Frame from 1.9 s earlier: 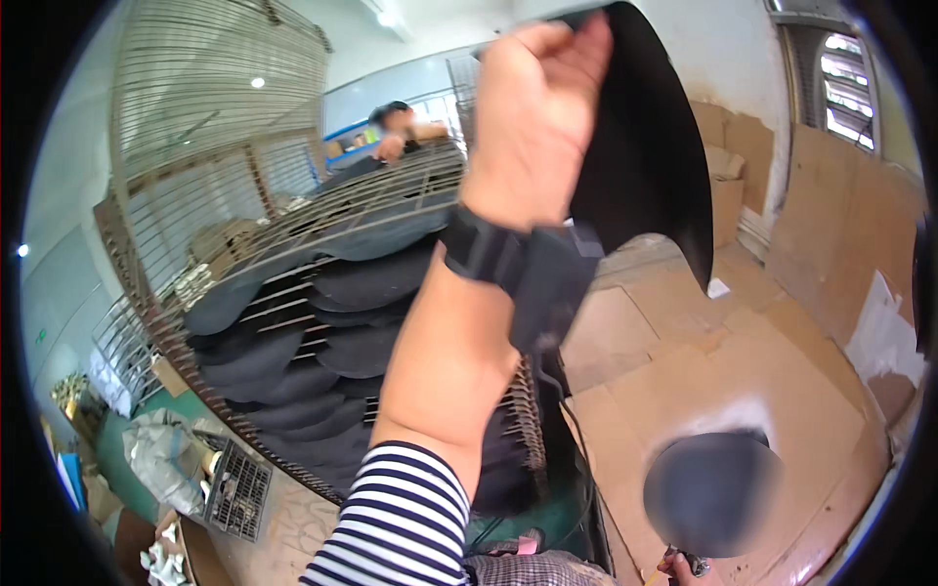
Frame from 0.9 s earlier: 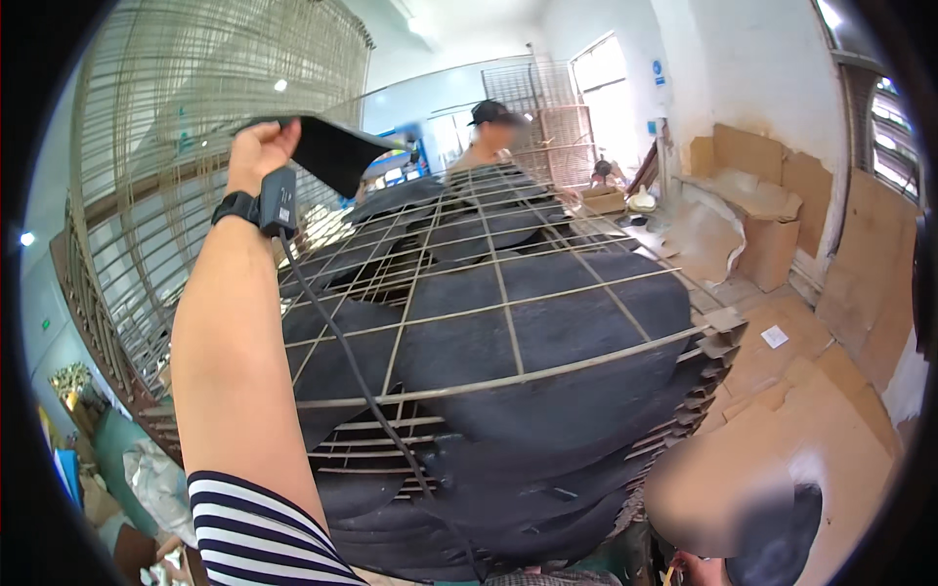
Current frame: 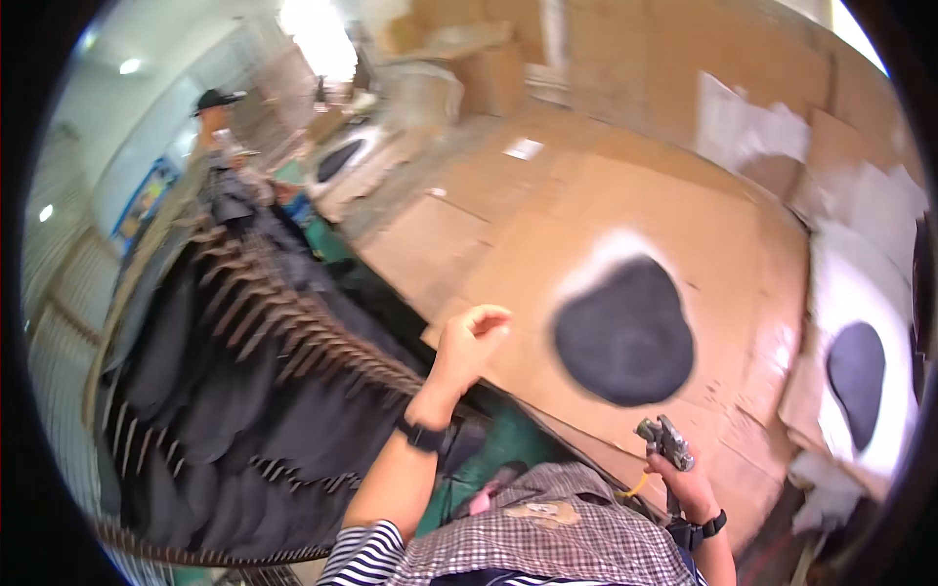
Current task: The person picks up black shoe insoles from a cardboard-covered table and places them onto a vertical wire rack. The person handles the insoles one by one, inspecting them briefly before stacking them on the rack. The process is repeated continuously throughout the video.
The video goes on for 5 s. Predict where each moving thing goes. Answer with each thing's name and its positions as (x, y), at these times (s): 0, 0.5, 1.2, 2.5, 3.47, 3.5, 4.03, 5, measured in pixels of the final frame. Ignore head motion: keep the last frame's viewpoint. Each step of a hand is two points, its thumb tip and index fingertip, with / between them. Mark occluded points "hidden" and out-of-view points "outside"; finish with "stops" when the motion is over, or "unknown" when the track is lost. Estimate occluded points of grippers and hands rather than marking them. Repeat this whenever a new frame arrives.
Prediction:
metal spray gun: (665, 441) (715, 495) (674, 437) (482, 423) (711, 505) (714, 512) (652, 513) (668, 532)
black insole sheet: (626, 334) (617, 331) (602, 211) (78, 405) hidden hidden hidden hidden
left hand: (506, 327)/(509, 319) (548, 347)/(545, 342) (547, 126)/(553, 128) unknown
right hand: (651, 463)/(655, 440) (698, 504)/(711, 487) (659, 454)/(666, 431) (475, 447)/(474, 422) (687, 514)/(706, 492) (691, 516)/(711, 496) (619, 519)/(648, 500) (640, 530)/(668, 516)

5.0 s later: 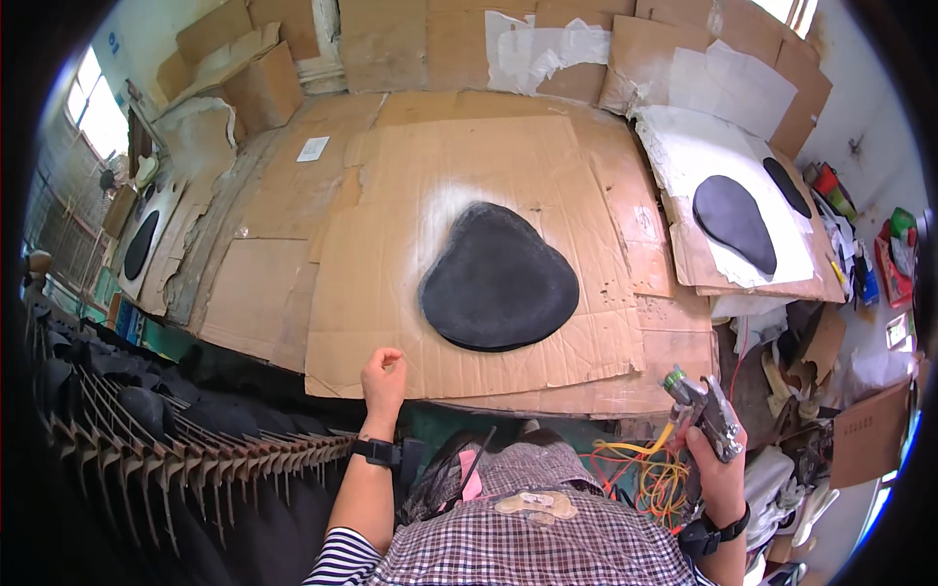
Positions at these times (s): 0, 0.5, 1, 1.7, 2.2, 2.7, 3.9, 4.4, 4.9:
metal spray gun: (709, 412) (711, 392) (701, 407) (722, 419) (713, 427) (713, 399) (722, 450) (726, 409) (700, 458)
black insole sheet: (498, 281) (498, 281) (498, 281) (498, 281) (503, 280) (503, 278) (367, 325) (335, 318) (361, 306)
left hand: (398, 359)/(398, 356) (414, 346)/(414, 344) (432, 325)/(426, 317) (437, 317)/(435, 312) (443, 326)/(438, 316) (442, 329)/(429, 316) (242, 302)/(243, 285) (246, 314)/(248, 301) (258, 302)/(258, 288)
right hand: (688, 429)/(694, 402) (695, 415)/(694, 381) (687, 433)/(690, 385) (712, 440)/(713, 404) (698, 456)/(702, 413) (701, 426)/(699, 390) (710, 479)/(712, 437) (711, 432)/(716, 398) (685, 489)/(685, 442)

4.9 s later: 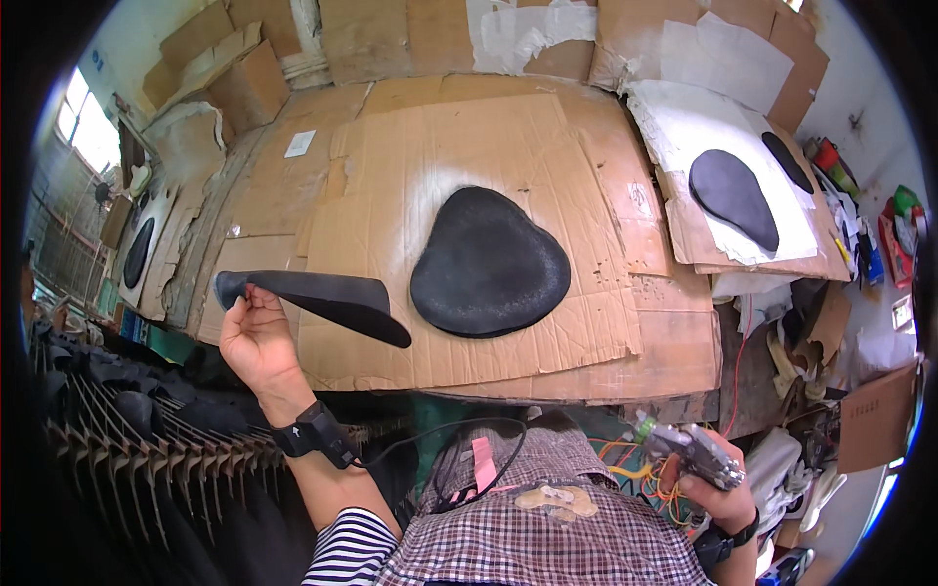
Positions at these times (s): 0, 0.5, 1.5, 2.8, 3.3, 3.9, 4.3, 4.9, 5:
metal spray gun: (695, 451) (730, 412) (711, 437) (711, 467) (745, 393) (652, 295) (555, 277) (459, 293) (457, 292)
black insole sheet: (325, 299) (328, 308) (343, 309) (335, 313) (323, 296) hidden hidden hidden hidden
left hand: (238, 301)/(237, 287) (240, 311)/(240, 295) (245, 301)/(245, 284) (252, 292)/(252, 274) (245, 277)/(244, 256) unknown
right hand: (678, 486)/(679, 433) (713, 435)/(720, 398) (695, 471)/(702, 417) (702, 500)/(707, 448) (738, 421)/(733, 374) (652, 314)/(635, 289) (563, 298)/(553, 293) (464, 312)/(458, 304) (464, 312)/(458, 305)

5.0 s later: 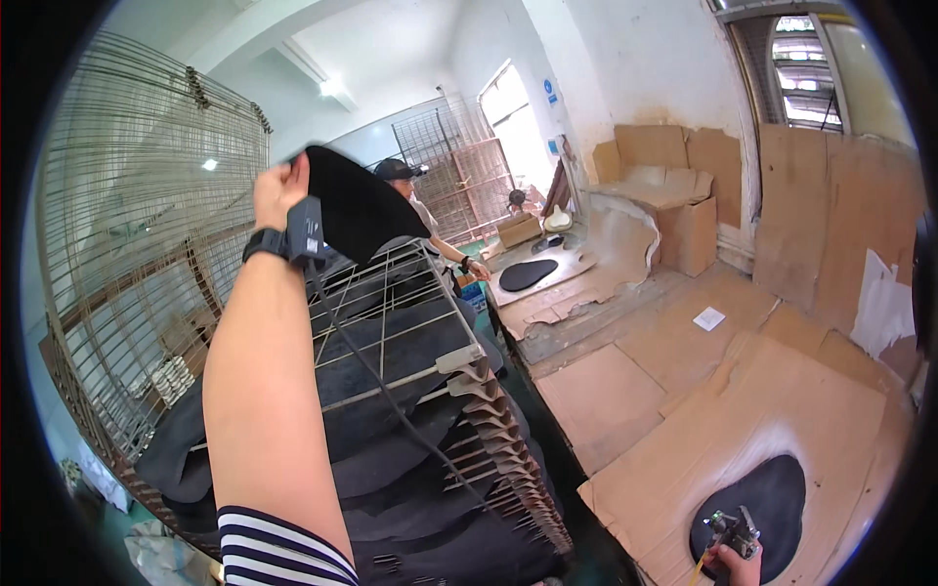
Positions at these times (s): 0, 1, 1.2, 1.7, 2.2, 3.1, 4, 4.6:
metal spray gun: (731, 532) hidden hidden hidden hidden (695, 572) outside outside
black insole sheet: (752, 513) (752, 513) (752, 513) (752, 523) (838, 420) (362, 357) (348, 378) (333, 383)
left hand: (289, 166)/(297, 161) (715, 471)/(721, 462) (687, 516)/(688, 510) (710, 509)/(711, 508) (823, 354)/(825, 353) (236, 351)/(241, 348) (372, 366)/(388, 361) (360, 361)/(389, 341)

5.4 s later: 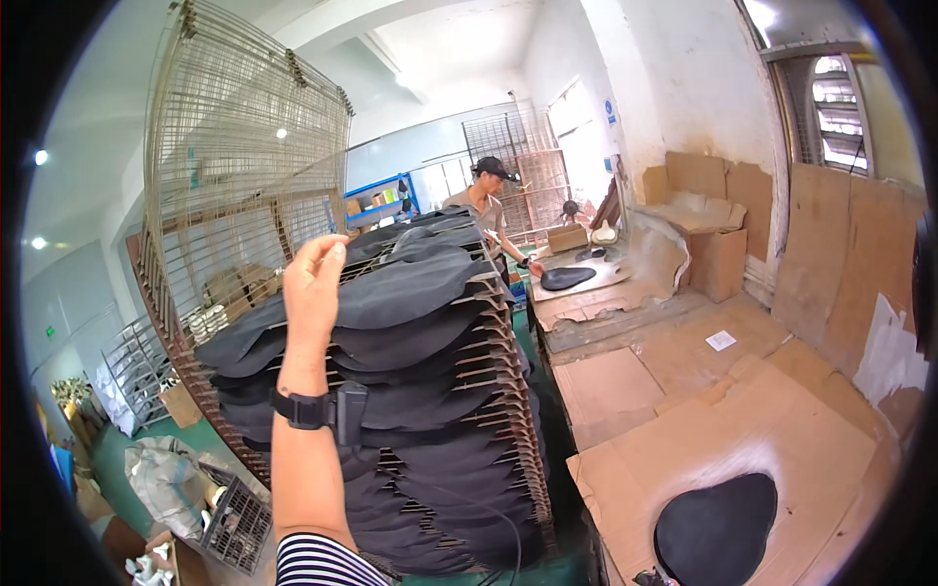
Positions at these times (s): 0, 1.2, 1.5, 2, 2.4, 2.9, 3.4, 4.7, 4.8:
metal spray gun: (651, 579) (554, 573) (524, 567) (584, 585) outside outside outside outside outside
hinged wire rack shelf: (246, 176) (217, 204) (235, 189) (347, 253) (353, 285) (396, 280) hidden hidden hidden
left hand: (339, 248)/(344, 243) (193, 241)/(177, 228) (181, 235)/(175, 227) (230, 274)/(229, 263) (449, 332)/(450, 302) (477, 298)/(458, 284) (573, 432)/(577, 414) (607, 534)/(631, 514) (608, 537)/(629, 521)
right hand: outside (510, 569)/(516, 551) (509, 580)/(519, 556) outside/(580, 577) outside outside outside outside outside

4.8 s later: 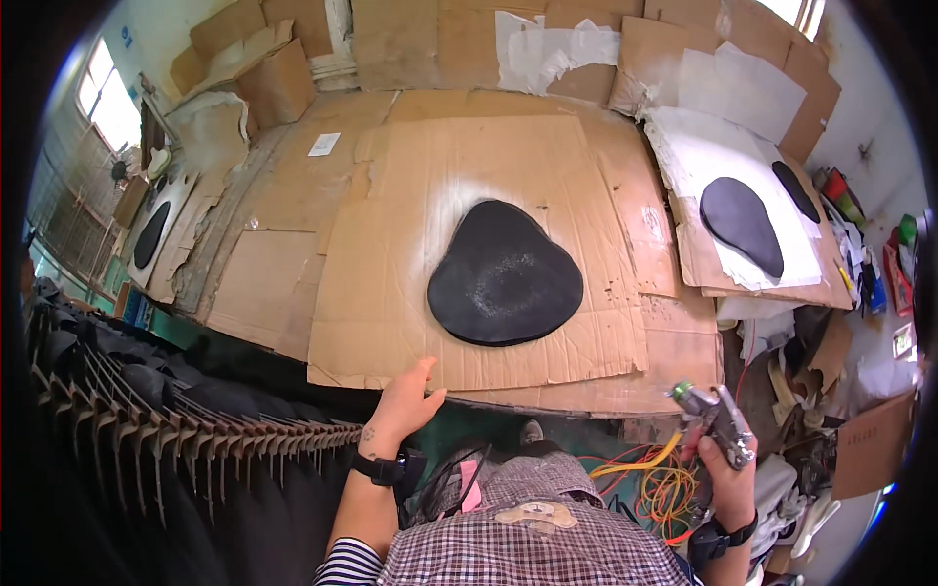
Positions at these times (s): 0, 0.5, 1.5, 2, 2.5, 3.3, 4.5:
metal spray gun: (718, 420) (674, 430) (707, 381) (705, 435) (709, 403) (732, 396) (712, 405)
black insole sheet: (504, 277) (504, 277) (504, 277) (504, 277) (504, 277) (504, 277) (514, 254)
left hand: (440, 392)/(431, 360) (434, 402)/(425, 378) (441, 391)/(432, 369) (439, 371)/(431, 355) (435, 344)/(433, 337) (441, 324)/(439, 322) (483, 225)/(471, 212)
right hand: (702, 437)/(709, 400) (656, 455)/(663, 414) (689, 403)/(694, 370) (688, 461)/(689, 417) (698, 426)/(700, 387) (718, 420)/(720, 384) (702, 426)/(702, 392)

